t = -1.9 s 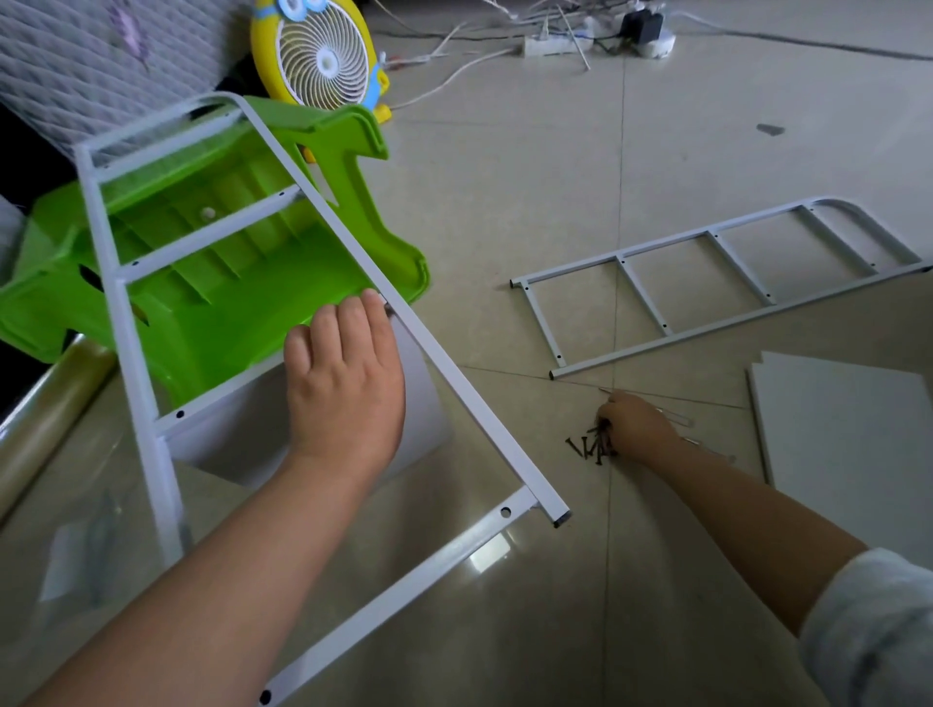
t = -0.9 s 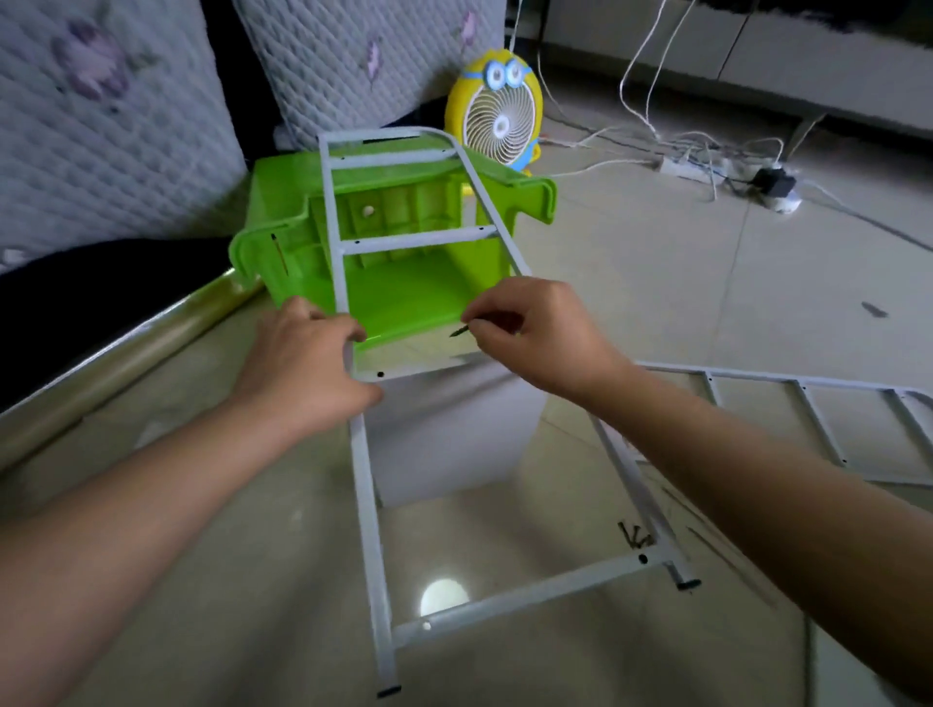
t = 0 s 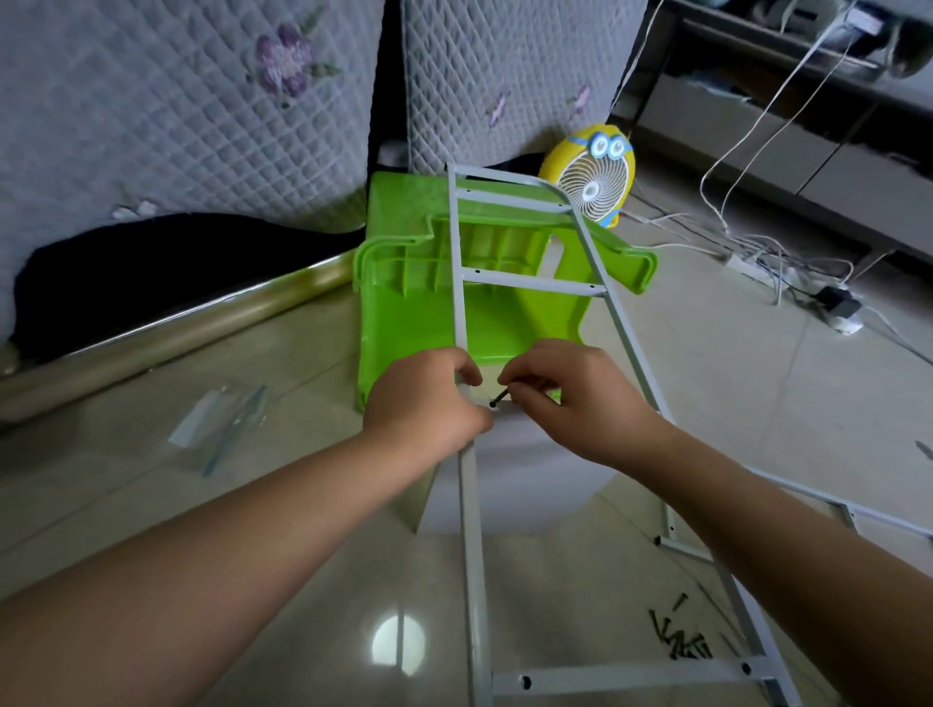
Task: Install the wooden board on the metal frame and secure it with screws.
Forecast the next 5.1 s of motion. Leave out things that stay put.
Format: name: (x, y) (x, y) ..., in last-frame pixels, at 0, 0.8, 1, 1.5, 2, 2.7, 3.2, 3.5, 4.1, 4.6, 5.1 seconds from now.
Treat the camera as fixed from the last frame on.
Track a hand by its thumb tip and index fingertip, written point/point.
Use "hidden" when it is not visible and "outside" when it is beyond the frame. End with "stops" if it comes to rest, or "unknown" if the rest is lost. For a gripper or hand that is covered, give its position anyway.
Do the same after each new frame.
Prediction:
white metal ladder frame: (542, 343) (545, 342) (544, 340) (540, 342) (543, 338) (545, 341) (548, 341) (550, 341) (548, 341) (566, 349) (575, 349)
white wooden board: (522, 469) (518, 473) (516, 472) (511, 473) (516, 469) (518, 468) (523, 471) (527, 471) (537, 469) (551, 476) (566, 470)
clear-handled screwdriver: (763, 641) (763, 641) (763, 641) (763, 641) (763, 641) (763, 641) (763, 641) (763, 641) (763, 641) (763, 641) (741, 633)
left hand: (486, 400)/(485, 368) (477, 418)/(463, 411) (472, 414)/(464, 412) (472, 412)/(460, 407) (477, 410)/(465, 406) (480, 411)/(467, 407) (475, 411)/(466, 408) (477, 411)/(467, 407) (475, 399)/(467, 382) (655, 441)/(637, 403) (618, 424)/(623, 401)
right hand: (514, 383)/(495, 384) (510, 396)/(505, 405) (502, 385)/(488, 387) (511, 428)/(522, 414) (501, 389)/(500, 392) (488, 388)/(508, 391) (485, 373)/(522, 402) (502, 388)/(496, 381) (551, 353)/(573, 384) (750, 556)/(750, 579) (750, 649)/(746, 641)

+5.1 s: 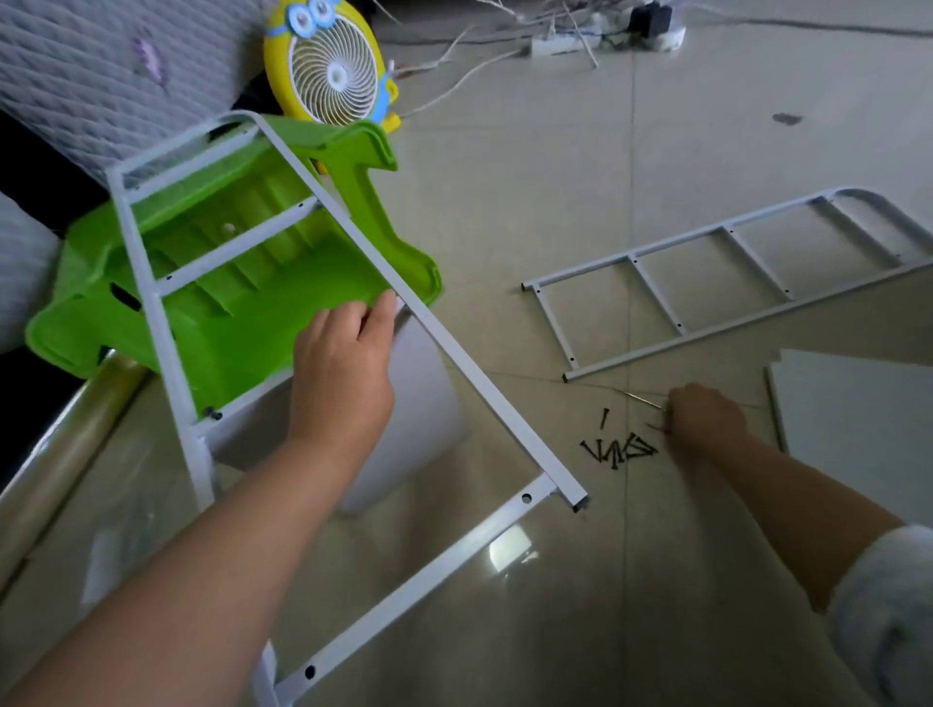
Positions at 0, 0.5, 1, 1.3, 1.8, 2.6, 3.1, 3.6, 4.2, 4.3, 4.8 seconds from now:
white metal ladder frame: (271, 303) (258, 303) (238, 317) (237, 318) (221, 324) stops
white wooden board: (357, 415) (347, 423) (320, 439) (314, 443) (300, 448) (295, 443) (286, 448) (289, 449) stops
black screw: (214, 415) (214, 415) (214, 415) (214, 415) (196, 418) (188, 419) (208, 412) (211, 413) (195, 420) stops
clear-handled screwdriver: (663, 407) (473, 258) (192, 330) (24, 371) outside outside (9, 379) (23, 377) outside (9, 393) (20, 400)
left hand: (364, 345)/(382, 309) (315, 340)/(325, 332) (223, 411)/(201, 384) (223, 412)/(213, 400) (218, 410)/(212, 406) (217, 418)/(206, 437) (221, 456)/(186, 446) (226, 456)/(191, 447) (228, 458)/(194, 447) stops
right hand: (678, 413)/(676, 407) (492, 270)/(489, 252) (240, 282)/(244, 301) (114, 276)/(130, 312) (47, 328)/(97, 350) outside/(114, 313) (76, 322)/(115, 298) (88, 307)/(120, 295) (92, 334)/(98, 315) (105, 335)/(106, 324) (72, 316)/(136, 294)

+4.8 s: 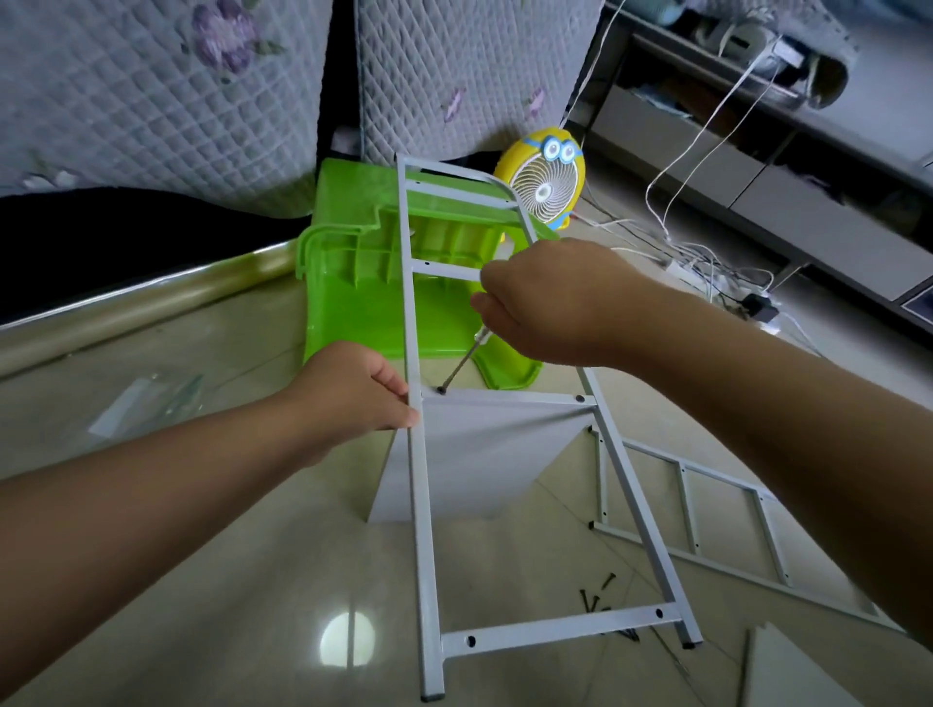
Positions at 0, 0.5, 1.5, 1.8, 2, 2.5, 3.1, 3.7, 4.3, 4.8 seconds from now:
white metal ladder frame: (491, 332) (495, 332) (492, 335) (493, 335) (491, 334) (504, 342) (534, 346) (514, 353) (494, 344) (495, 327)
white wooden board: (474, 455) (475, 455) (474, 460) (474, 462) (475, 461) (508, 468) (525, 468) (511, 469) (471, 467) (452, 454)
clear-handled screwdriver: (481, 338) (491, 328) (484, 356) (474, 343) (485, 350) (685, 484) (682, 630) (693, 608) hidden hidden
left hand: (415, 423)/(410, 402) (409, 423)/(406, 405) (405, 431)/(403, 400) (409, 433)/(407, 407) (410, 435)/(402, 408) (524, 431)/(503, 412) (622, 424)/(590, 433) (628, 402)/(627, 390) (377, 448)/(393, 394) (388, 422)/(372, 446)
right hand: (467, 286)/(505, 299) (490, 303)/(487, 301) (481, 329)/(482, 329) (461, 329)/(497, 331) (470, 336)/(515, 348) (686, 486)/(676, 494) (690, 629)/(683, 623) (655, 502)/(648, 510) (497, 429)/(501, 382) (509, 408)/(528, 409)

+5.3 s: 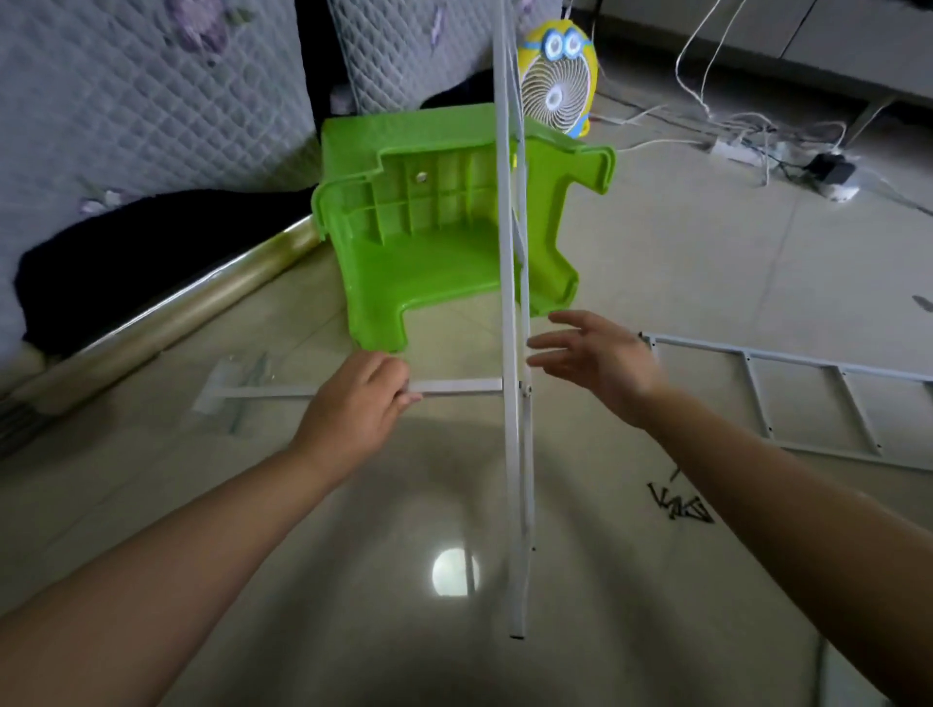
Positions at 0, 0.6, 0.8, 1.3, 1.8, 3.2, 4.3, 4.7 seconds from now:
white metal ladder frame: (516, 284) (570, 322) (635, 318) (630, 432) (481, 410) (505, 355) (482, 370) (482, 370)
white wooden board: (364, 389) (433, 436) (492, 417) (555, 468) (417, 445) (510, 366) stops
white metal ladder frame: (824, 405) (824, 405) (824, 405) (824, 405) (824, 405) (817, 412) (787, 270) (674, 199)
left hand: (416, 388)/(401, 386) (364, 439)/(368, 431) (422, 420)/(430, 413) (493, 446)/(496, 424) (442, 382)/(430, 360) (618, 297)/(598, 293) (604, 125)/(587, 158) (540, 177)/(544, 178)
right hand: (562, 346)/(536, 322) (564, 280)/(574, 321) (674, 271)/(670, 314) (687, 382)/(675, 415) (531, 373)/(517, 384) (695, 443)/(690, 435) (823, 195)/(801, 233) (918, 119)/(796, 192)

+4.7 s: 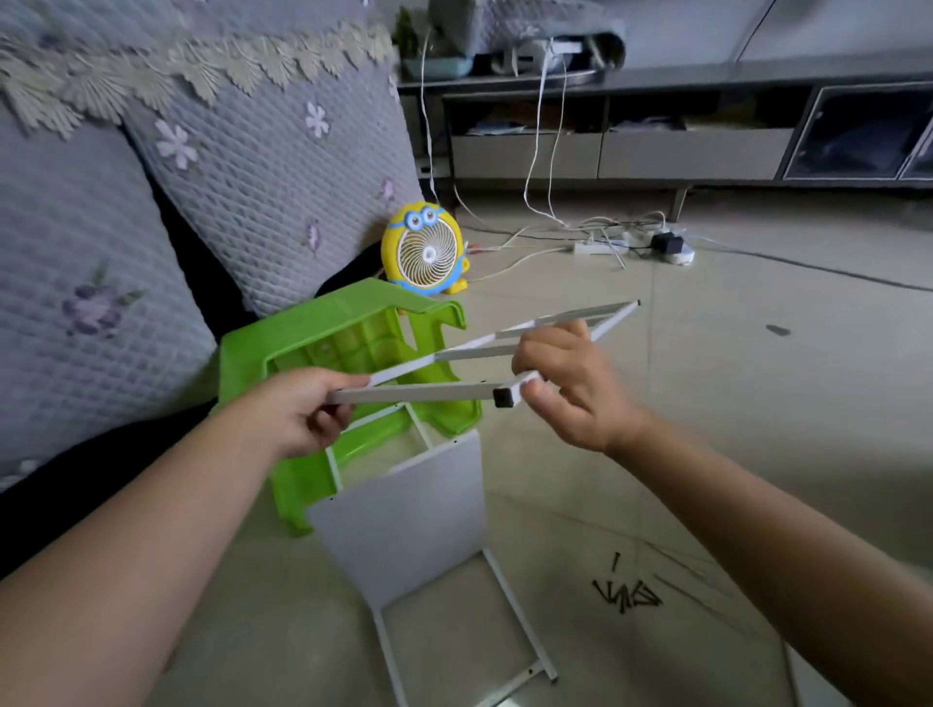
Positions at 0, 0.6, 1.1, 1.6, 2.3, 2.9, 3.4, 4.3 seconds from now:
white metal ladder frame: (488, 353) (451, 335) (325, 458) (325, 458) (321, 474) (309, 466) (300, 463) (307, 453)
left hand: (365, 380)/(359, 388) (373, 424)/(383, 435) (299, 462)/(292, 492) (315, 453)/(304, 465) (335, 503)/(317, 476) (307, 505)/(305, 506) (295, 508)/(289, 512) (308, 505)/(308, 504)
right hand: (520, 345)/(515, 369) (537, 362)/(549, 377) (474, 437)/(480, 447) (498, 454)/(489, 429) (470, 433)/(469, 451) (462, 439)/(469, 447) (462, 440)/(474, 449) (463, 434)/(477, 445)

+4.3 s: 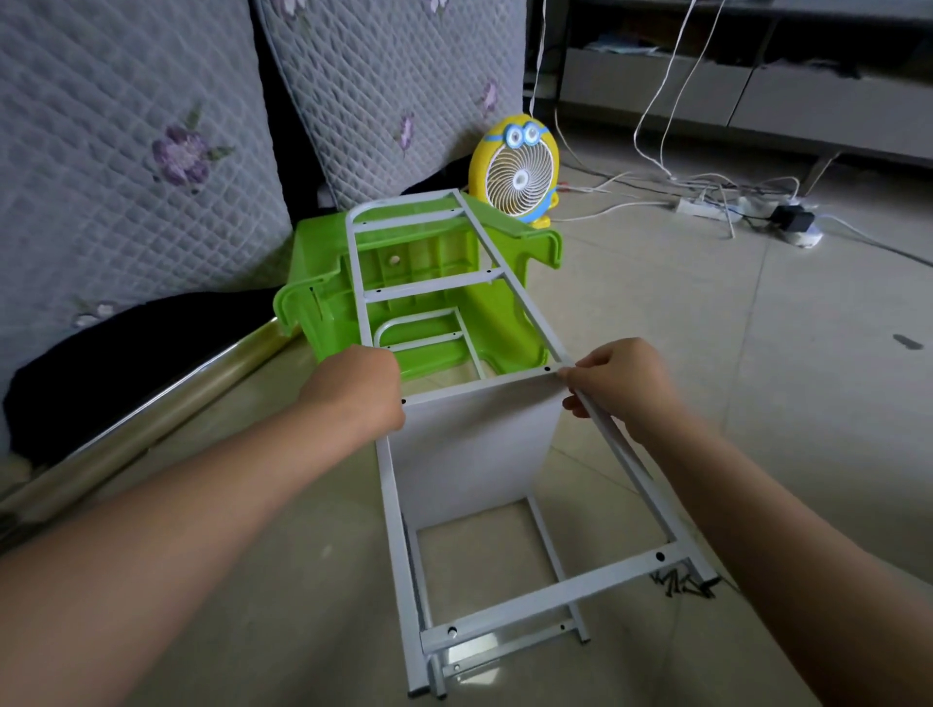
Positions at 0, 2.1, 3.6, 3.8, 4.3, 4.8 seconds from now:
white wooden board: (472, 449) (500, 449) (478, 455) stops
left hand: (384, 407)/(381, 406) (513, 377)/(506, 369) (501, 380)/(478, 383) (480, 379)/(462, 384) (476, 378)/(474, 378) (475, 377)/(477, 374)
right hand: (561, 371)/(573, 386) (643, 515)/(636, 521) (567, 370)/(556, 371) (581, 369)/(568, 376) (529, 356)/(547, 352) (548, 361)/(532, 350)

